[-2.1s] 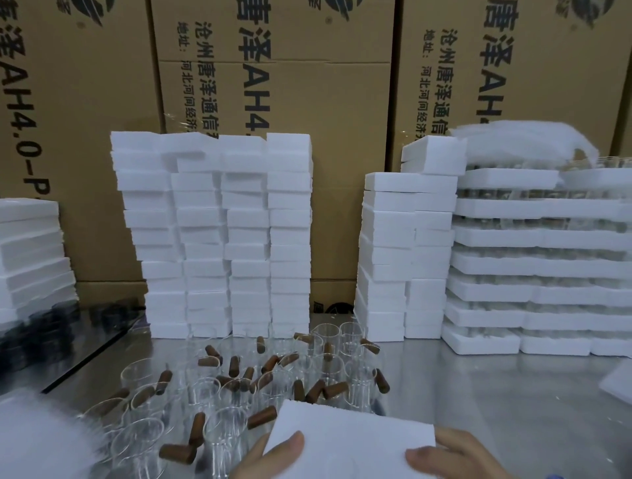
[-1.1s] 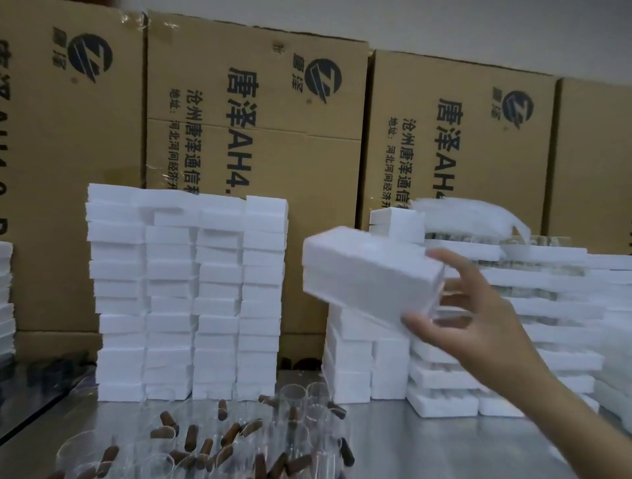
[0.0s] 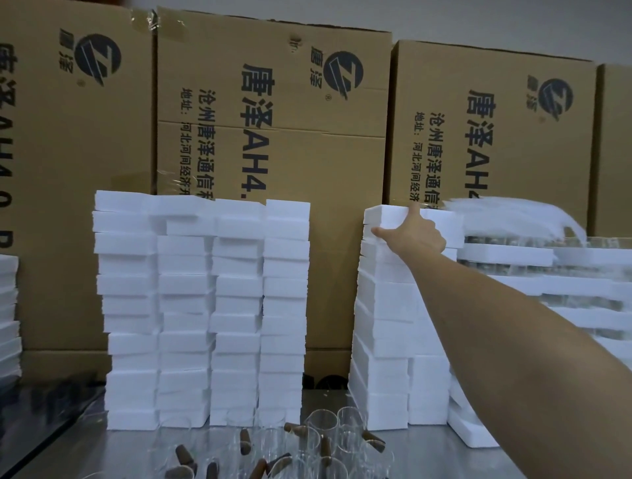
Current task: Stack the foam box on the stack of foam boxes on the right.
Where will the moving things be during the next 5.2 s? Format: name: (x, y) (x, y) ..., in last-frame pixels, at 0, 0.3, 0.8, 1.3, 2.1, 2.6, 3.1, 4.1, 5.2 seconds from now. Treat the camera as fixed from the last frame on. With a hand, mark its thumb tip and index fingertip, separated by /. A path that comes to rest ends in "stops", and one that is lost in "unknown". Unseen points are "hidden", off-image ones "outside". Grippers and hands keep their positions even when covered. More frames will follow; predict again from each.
white foam box base: (287, 210) (287, 210) (287, 210) (287, 210) hidden hidden hidden outside outside
white foam box lid: (286, 229) (286, 229) (286, 229) (286, 229) hidden hidden hidden outside outside

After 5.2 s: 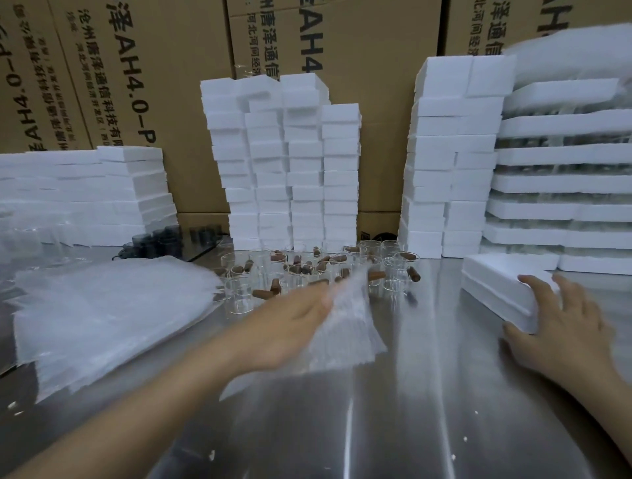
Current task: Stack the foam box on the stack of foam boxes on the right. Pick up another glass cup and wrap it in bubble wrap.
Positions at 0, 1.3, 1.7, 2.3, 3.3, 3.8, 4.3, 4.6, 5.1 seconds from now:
clear bubble wrap bag: (331, 341) (348, 391) stops
glass cup with wooden handle: hidden (294, 294) (320, 243) (386, 232) (388, 222) (388, 228) (370, 242) (430, 283) (425, 256)
left hand: (333, 296)/(348, 276) (273, 279)/(275, 282) (341, 276)/(348, 261) (390, 284)/(407, 267) (395, 276)/(392, 274) (396, 276)/(388, 260) (401, 283)/(383, 273) (420, 325)/(407, 316) (426, 298)/(433, 287)
right hand: (504, 328)/(524, 279) (506, 328)/(524, 280) (454, 294)/(464, 262) (401, 332)/(407, 276) (399, 339)/(406, 272) (400, 338)/(404, 272) (401, 327)/(401, 279) (408, 308)/(395, 307) (423, 289)/(410, 277)

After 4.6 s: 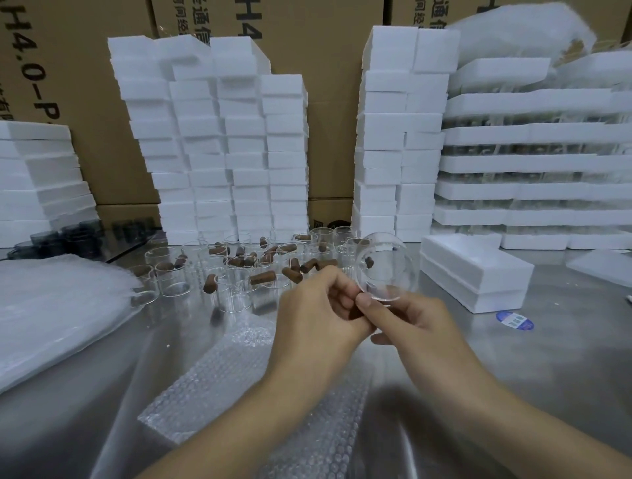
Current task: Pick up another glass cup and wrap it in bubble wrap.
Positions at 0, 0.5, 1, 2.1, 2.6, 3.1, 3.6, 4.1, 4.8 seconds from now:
glass cup with wooden handle: (383, 267) (378, 235) (344, 203) (368, 234) (374, 263) (370, 276) (369, 278) (368, 290) (368, 299)
left hand: (374, 314)/(359, 306) (379, 283)/(386, 270) (345, 258)/(350, 250) (372, 284)/(373, 271) (377, 301)/(355, 248) (366, 305)/(353, 250) (368, 315)/(357, 264) (367, 318)/(359, 264) (373, 329)/(366, 266)
right hand: (359, 296)/(344, 296) (375, 272)/(360, 259) (353, 303)/(351, 252) (374, 278)/(358, 259) (392, 278)/(378, 272) (401, 290)/(389, 261) (374, 308)/(382, 261) (372, 318)/(380, 264) (368, 326)/(367, 267)

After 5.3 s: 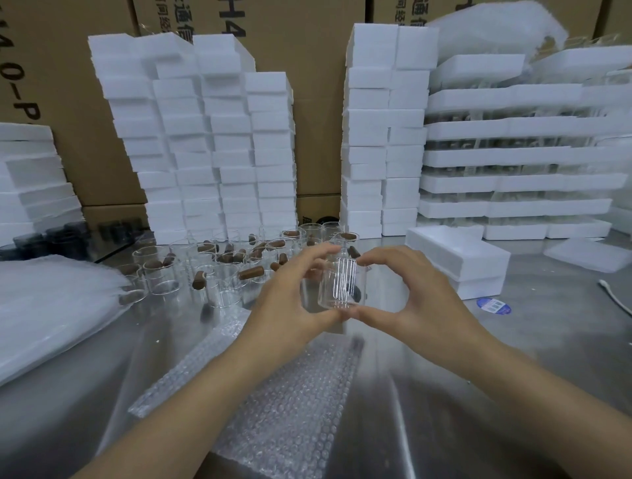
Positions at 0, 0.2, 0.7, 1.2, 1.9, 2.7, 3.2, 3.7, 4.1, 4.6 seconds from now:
clear bubble wrap bag: (275, 397) (275, 397) (275, 397) (279, 369) (285, 355) (288, 281) (309, 325) (319, 302) (337, 292) (347, 309)
glass cup with wooden handle: (342, 282) (342, 285) (375, 254) (371, 254) (332, 303) (353, 250) (340, 285) (339, 280) (342, 268) (336, 279)
left hand: (357, 311)/(341, 251) (352, 313)/(339, 262) (359, 325)/(327, 302) (319, 292)/(311, 322) (318, 263)/(328, 279) (256, 237)/(213, 197) (292, 256)/(287, 241) (282, 226)/(282, 218) (329, 279)/(318, 249) (357, 295)/(328, 260)
right hand: (350, 307)/(358, 261) (345, 318)/(351, 251) (388, 277)/(391, 291) (380, 278)/(379, 290) (355, 322)/(365, 332) (360, 283)/(354, 295) (360, 309)/(361, 316) (373, 323)/(385, 345) (376, 316)/(369, 315) (352, 315)/(350, 312)

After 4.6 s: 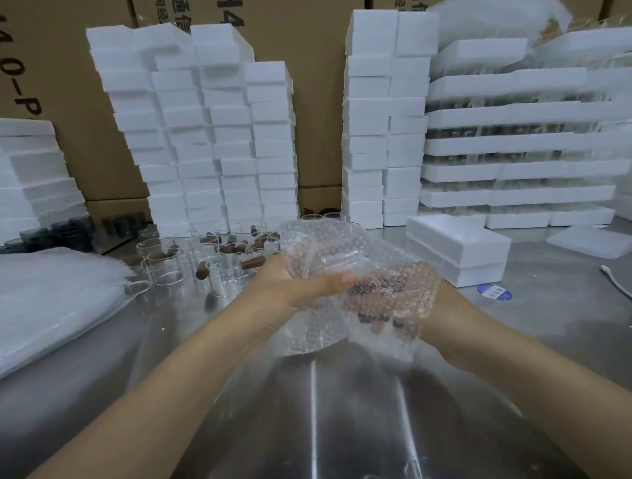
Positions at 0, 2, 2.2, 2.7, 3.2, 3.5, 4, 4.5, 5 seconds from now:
clear bubble wrap bag: (346, 288) (372, 283) (371, 283) (368, 284) (327, 253) (335, 247) (348, 266) (364, 282) (350, 287)
glass cup with wooden handle: (336, 265) (343, 254) (342, 252) (339, 251) (310, 235) (312, 236) (328, 256) (356, 292) (331, 282)
left hand: (357, 279)/(328, 247) (339, 266)/(331, 237) (337, 255)/(329, 235) (339, 249)/(332, 235) (290, 225)/(304, 227) (295, 223)/(304, 228) (316, 240)/(319, 244) (355, 281)/(353, 288) (335, 257)/(338, 278)

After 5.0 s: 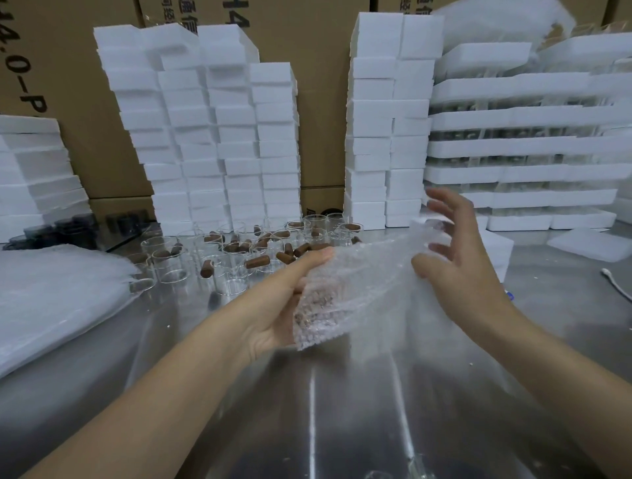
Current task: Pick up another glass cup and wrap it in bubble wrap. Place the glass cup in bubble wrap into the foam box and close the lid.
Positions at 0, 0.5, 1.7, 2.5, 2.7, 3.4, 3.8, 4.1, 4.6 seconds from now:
white foam box base: (488, 243) (488, 243) (488, 243) (488, 243) (488, 243) (488, 243) (488, 243) (454, 237) (369, 296)
clear bubble wrap bag: (355, 286) (347, 303) (357, 289) (334, 284) (340, 289) (337, 281) (329, 274) (305, 251) (294, 226)
glass cup with wooden handle: (336, 281) (351, 290) (345, 279) (335, 275) (340, 278) (336, 264) (326, 261) (292, 251) (286, 239)
left hand: (341, 257)/(343, 277) (352, 281)/(348, 293) (334, 259)/(346, 253) (330, 253)/(340, 273) (338, 258)/(352, 272) (334, 253)/(339, 249) (324, 256)/(319, 262) (304, 242)/(301, 248) (310, 237)/(287, 219)
right hand: (416, 260)/(422, 188) (354, 319)/(373, 311) (374, 288)/(357, 261) (366, 281)/(338, 273) (367, 281)/(355, 268) (373, 283)/(355, 264) (408, 266)/(392, 245) (449, 265)/(462, 242) (412, 302)/(407, 296)

